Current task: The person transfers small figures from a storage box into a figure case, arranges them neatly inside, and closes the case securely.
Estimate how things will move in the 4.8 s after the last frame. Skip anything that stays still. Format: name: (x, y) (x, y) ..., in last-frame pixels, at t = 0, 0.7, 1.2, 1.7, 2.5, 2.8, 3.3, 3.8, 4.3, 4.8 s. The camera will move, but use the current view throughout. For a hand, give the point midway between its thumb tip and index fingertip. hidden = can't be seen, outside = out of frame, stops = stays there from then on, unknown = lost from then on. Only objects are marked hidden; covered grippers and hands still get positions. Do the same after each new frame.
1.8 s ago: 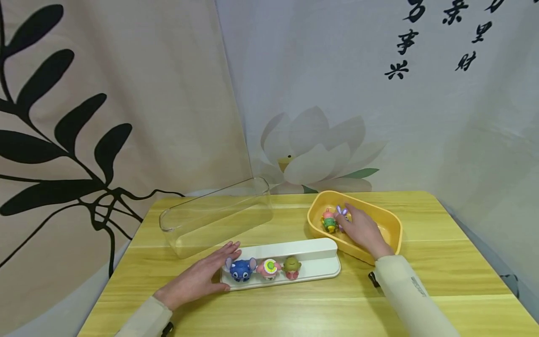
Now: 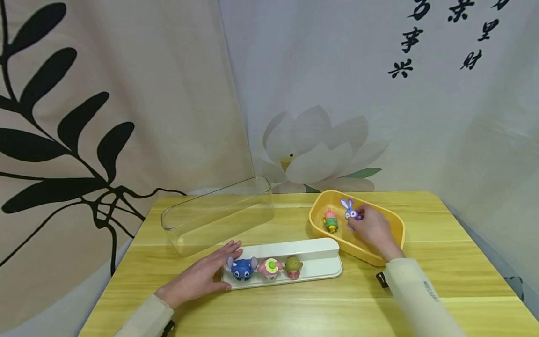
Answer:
purple rabbit figure: (351, 213) (357, 216) (355, 221) (349, 229) (335, 247) (328, 253) (321, 261) stops
right hand: (346, 216) (351, 217) (349, 222) (345, 232) (329, 247) (322, 254) (316, 262) (312, 264) stops

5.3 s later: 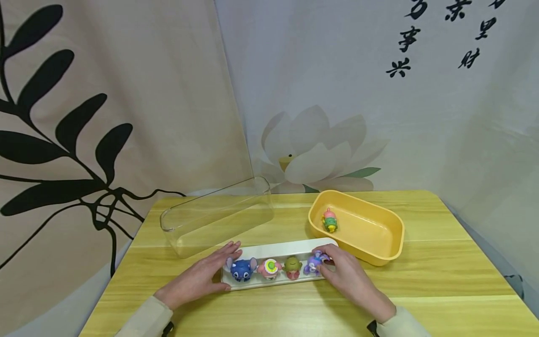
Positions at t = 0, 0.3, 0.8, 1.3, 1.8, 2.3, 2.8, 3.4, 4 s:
right hand: (309, 259) (307, 258) (307, 256) (323, 244) (337, 224) (331, 213) (325, 208) (319, 209) (318, 220)

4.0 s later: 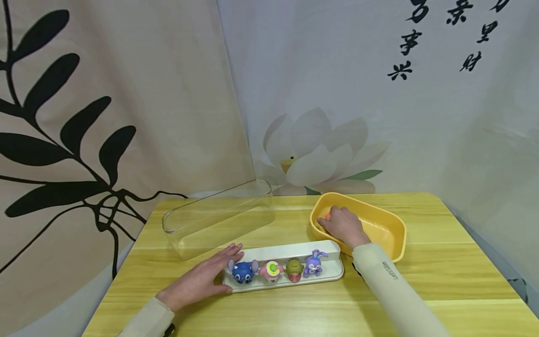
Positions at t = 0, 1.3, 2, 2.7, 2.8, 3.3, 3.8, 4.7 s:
pink and green figure: (328, 217) (333, 215) (345, 216) (353, 222) (354, 223) (357, 230) (358, 235) (349, 252)
right hand: (319, 222) (327, 219) (338, 219) (344, 221) (345, 222) (346, 229) (347, 233) (342, 250)

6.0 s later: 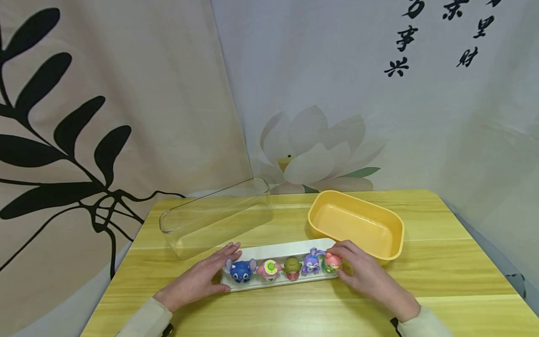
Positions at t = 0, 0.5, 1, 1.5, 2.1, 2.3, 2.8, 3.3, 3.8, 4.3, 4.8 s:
clear plastic case cover: (216, 217) (216, 217) (216, 217) (216, 217) (216, 217) (216, 217) (216, 217) (216, 217) (217, 218) (222, 215) (233, 206)
right hand: (327, 261) (324, 260) (324, 262) (330, 253) (332, 246) (328, 243) (313, 230) (299, 215) (294, 206) (294, 198) (292, 188)

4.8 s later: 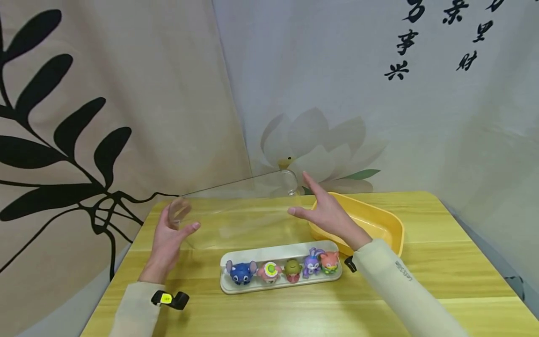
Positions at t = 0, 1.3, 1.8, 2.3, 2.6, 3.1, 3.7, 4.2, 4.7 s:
clear plastic case cover: (233, 208) (258, 212) (269, 220) (277, 230) (281, 235) (282, 244) (283, 247) stops
left hand: (187, 210) (204, 212) (213, 216) (219, 222) (223, 227) (225, 239) (226, 242) unknown
right hand: (292, 190) (311, 197) (323, 206) (332, 221) (334, 224) (335, 231) (333, 232) (331, 232) (329, 235)

